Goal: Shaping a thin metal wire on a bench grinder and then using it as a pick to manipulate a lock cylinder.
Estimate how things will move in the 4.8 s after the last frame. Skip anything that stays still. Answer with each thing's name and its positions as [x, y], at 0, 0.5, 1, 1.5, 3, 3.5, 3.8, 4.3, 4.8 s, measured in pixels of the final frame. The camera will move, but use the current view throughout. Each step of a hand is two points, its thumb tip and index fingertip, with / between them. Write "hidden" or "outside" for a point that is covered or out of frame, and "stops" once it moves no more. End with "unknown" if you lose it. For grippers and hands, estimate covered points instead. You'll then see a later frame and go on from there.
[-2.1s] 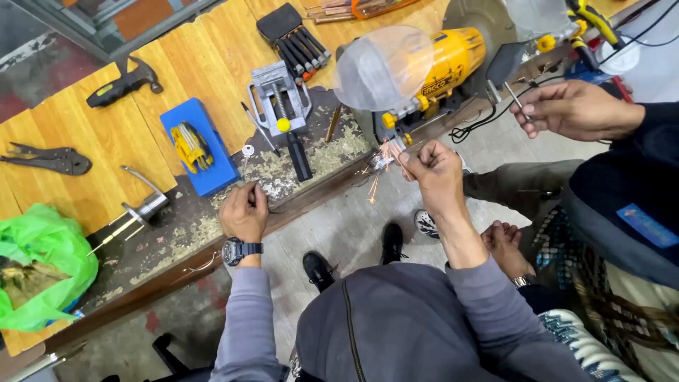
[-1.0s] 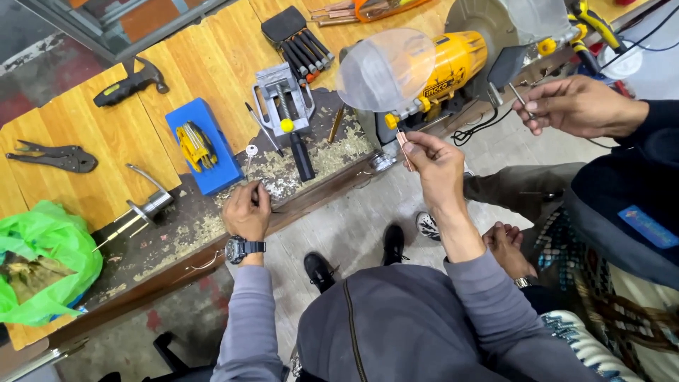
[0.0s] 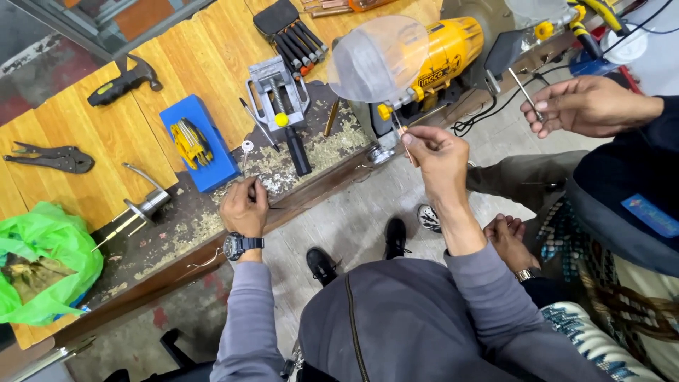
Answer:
thin wire pick with copper handle: [403, 135] [400, 132] [398, 133] [399, 138] [394, 140] [393, 143] [393, 142] [397, 143] [402, 150]
right hand: [404, 137]/[410, 128] [400, 135]/[405, 125] [398, 135]/[401, 125] [402, 142]/[406, 133] [396, 139]/[411, 141] [395, 138]/[416, 144] [398, 140]/[419, 146] [401, 144]/[424, 151] [405, 153]/[431, 161]

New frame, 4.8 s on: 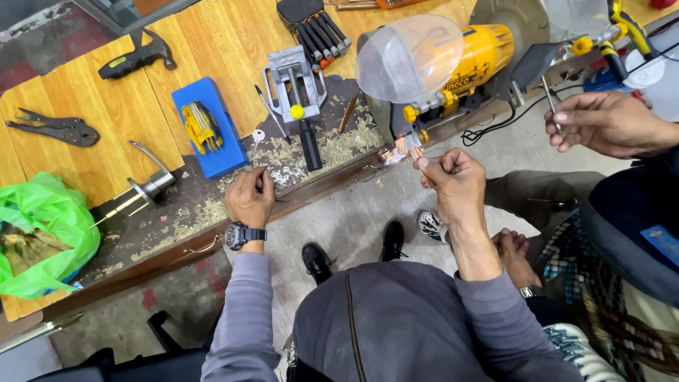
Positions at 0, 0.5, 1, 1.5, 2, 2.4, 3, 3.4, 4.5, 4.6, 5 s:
thin wire pick with copper handle: [416, 155] [444, 153] [427, 143] [413, 140] [416, 146] [423, 166] [407, 146] [410, 143] [412, 149] [413, 152] [419, 160]
right hand: [419, 158]/[444, 169] [447, 154]/[457, 145] [431, 147]/[435, 135] [416, 145]/[421, 132] [419, 153]/[423, 141] [427, 170]/[431, 160] [410, 150]/[415, 142] [414, 141]/[430, 144] [419, 152]/[441, 161] [420, 153]/[443, 163] [424, 162]/[449, 171]

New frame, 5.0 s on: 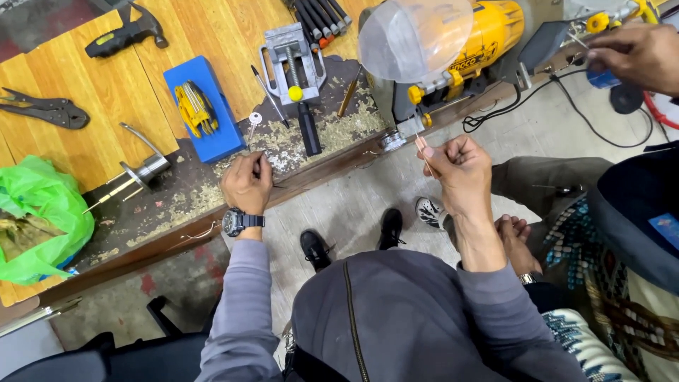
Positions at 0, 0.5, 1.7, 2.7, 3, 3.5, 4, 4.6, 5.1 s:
thin wire pick with copper handle: [421, 145] [422, 118] [426, 149] [416, 164] [406, 152] [414, 136] [417, 124] [418, 119] [422, 122]
right hand: [426, 148]/[451, 157] [425, 120]/[431, 109] [431, 157]/[436, 145] [416, 163]/[419, 151] [403, 158]/[405, 146] [417, 138]/[410, 137] [421, 129]/[421, 122] [421, 123]/[425, 117] [426, 125]/[429, 121]

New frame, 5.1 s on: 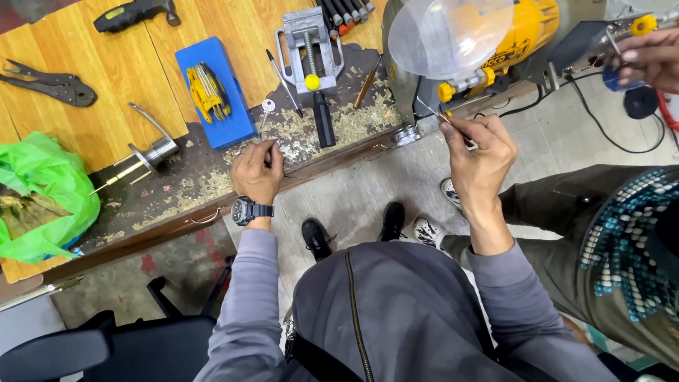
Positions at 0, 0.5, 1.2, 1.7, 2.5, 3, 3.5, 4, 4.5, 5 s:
thin wire pick with copper handle: [442, 118] [447, 123] [443, 123] [441, 121] [439, 134] [449, 130] [456, 117] [458, 118] [433, 120] [434, 114]
right hand: [446, 121]/[450, 118] [453, 127]/[457, 124] [444, 124]/[446, 120] [445, 113]/[443, 112] [444, 128]/[441, 128] [452, 124]/[452, 122] [451, 124]/[467, 108] [457, 131]/[463, 125] [433, 131]/[437, 127] [435, 126]/[438, 123]

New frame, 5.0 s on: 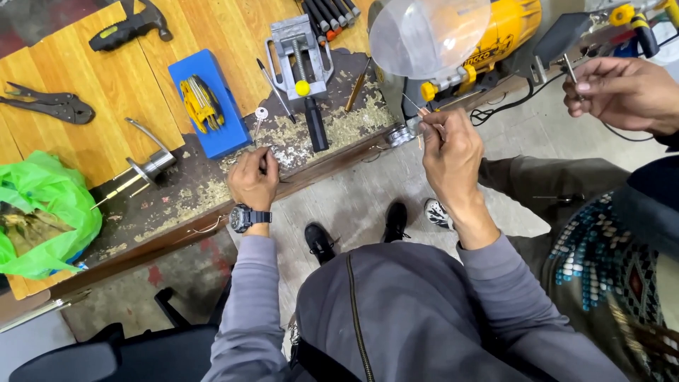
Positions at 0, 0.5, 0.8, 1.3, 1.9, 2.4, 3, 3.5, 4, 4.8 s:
thin wire pick with copper handle: [423, 112] [429, 122] [433, 129] [456, 127] [418, 184] [379, 193] [332, 211] [300, 228] [296, 250] [305, 131]
silver lock cylinder with lever handle: [156, 164] [156, 164] [156, 164] [156, 164] [156, 164] [156, 164] [156, 164] [156, 164] [156, 164] [187, 140]
left hand: [268, 152]/[268, 152] [269, 153]/[267, 152] [269, 153]/[267, 152] [268, 151]/[267, 152] [284, 152]/[283, 145] [363, 195]/[368, 179] [302, 206]/[314, 192] [265, 227]/[273, 208] [254, 246]/[262, 231] [186, 145]/[182, 140]
right hand: [425, 124]/[428, 121] [429, 130]/[432, 128] [434, 134]/[437, 132] [463, 144]/[459, 127] [430, 189]/[407, 189] [391, 200]/[370, 211] [345, 215]/[322, 224] [315, 231]/[289, 243] [307, 240]/[286, 268] [309, 139]/[309, 134]

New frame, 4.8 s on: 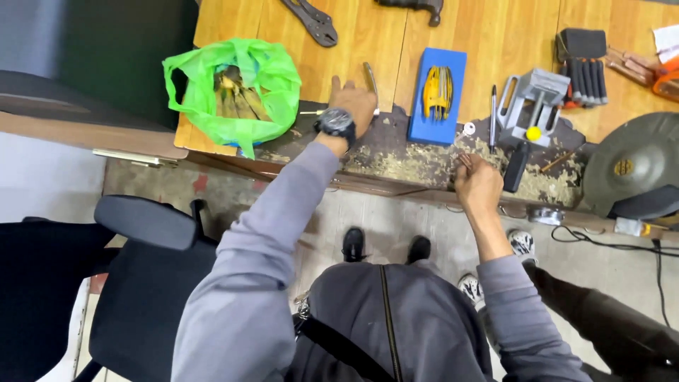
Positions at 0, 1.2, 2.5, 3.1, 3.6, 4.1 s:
thin wire pick with copper handle: [465, 161] [362, 266] [329, 279] [343, 279] [393, 260] [445, 236]
silver lock cylinder with lever handle: [371, 108] [349, 291] [317, 297] [329, 293] [373, 278] [419, 250]
left hand: [367, 112]/[366, 105] [367, 277]/[334, 246] [343, 288]/[300, 247] [354, 287]/[315, 245] [396, 274]/[373, 223] [441, 246]/[433, 213]
right hand: [464, 169]/[465, 165] [351, 278]/[351, 278] [316, 290]/[317, 284] [330, 289]/[330, 284] [384, 258]/[379, 258] [435, 222]/[430, 230]

